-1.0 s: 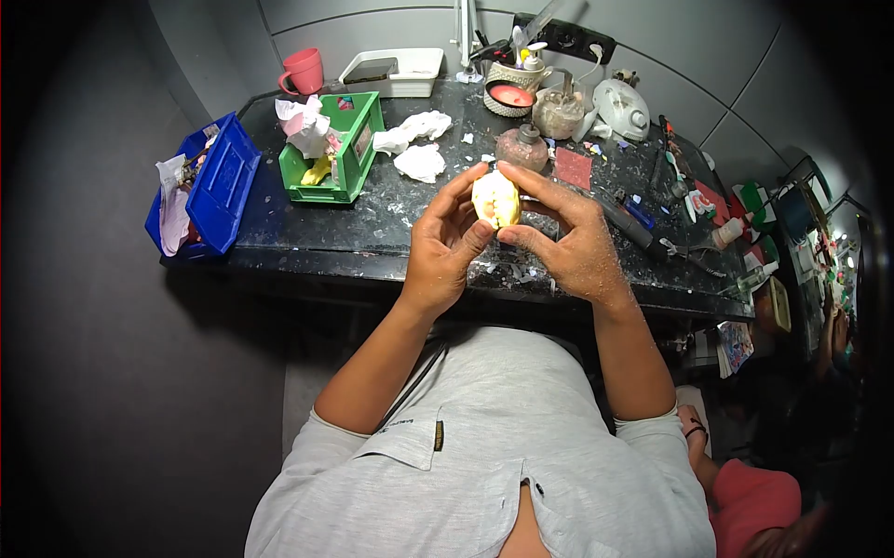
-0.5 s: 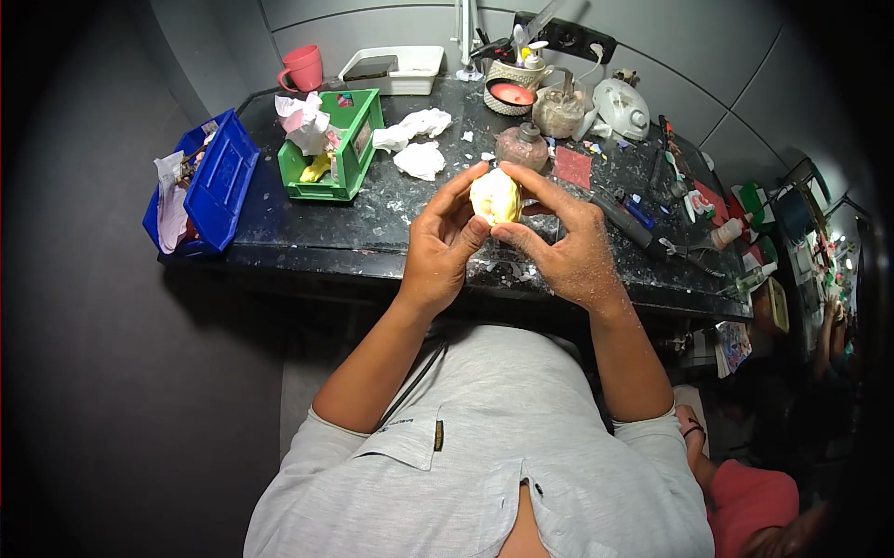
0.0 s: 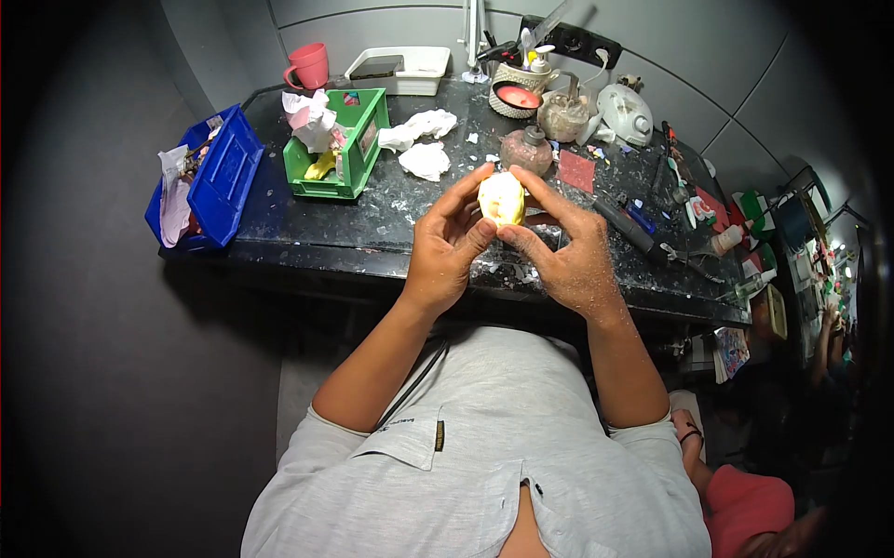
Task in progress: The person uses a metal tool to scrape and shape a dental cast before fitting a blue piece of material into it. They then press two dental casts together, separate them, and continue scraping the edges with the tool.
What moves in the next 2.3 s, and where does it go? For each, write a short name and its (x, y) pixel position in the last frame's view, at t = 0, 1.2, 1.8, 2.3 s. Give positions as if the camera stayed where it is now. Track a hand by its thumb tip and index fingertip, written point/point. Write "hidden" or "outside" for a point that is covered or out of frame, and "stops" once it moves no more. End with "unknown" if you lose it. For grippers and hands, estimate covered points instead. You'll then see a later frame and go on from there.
left hand: (499, 223)/(488, 168) (496, 217)/(491, 170) (452, 188)/(503, 196) (446, 187)/(501, 201)

